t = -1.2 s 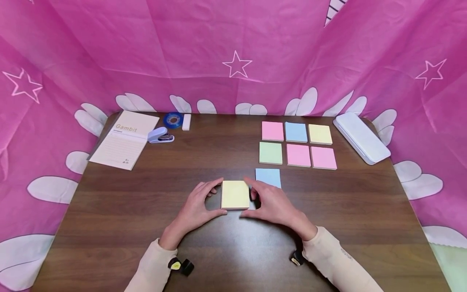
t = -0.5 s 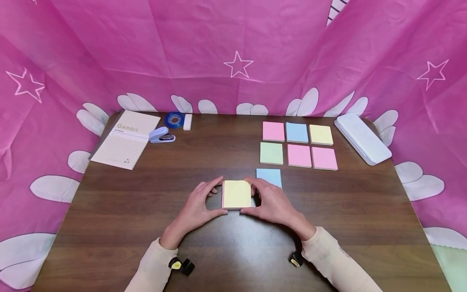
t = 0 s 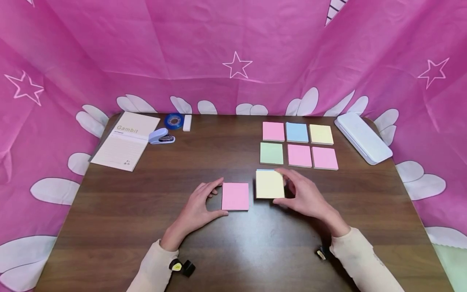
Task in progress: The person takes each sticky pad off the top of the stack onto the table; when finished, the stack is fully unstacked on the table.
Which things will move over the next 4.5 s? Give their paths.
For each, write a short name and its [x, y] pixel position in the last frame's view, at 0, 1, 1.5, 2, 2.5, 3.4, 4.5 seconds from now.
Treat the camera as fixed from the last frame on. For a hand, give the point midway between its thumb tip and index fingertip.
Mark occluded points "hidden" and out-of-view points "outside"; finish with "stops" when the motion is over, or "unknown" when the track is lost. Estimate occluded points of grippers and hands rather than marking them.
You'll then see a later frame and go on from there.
yellow sticky pad: [270, 184] [299, 184] stops
pink sticky pad: [236, 195] [236, 195] [236, 195] [236, 195] [236, 195] [240, 194] [245, 159]
right hand: [266, 185] [294, 186] [294, 184] [272, 186] [240, 196] [236, 194] [240, 160]

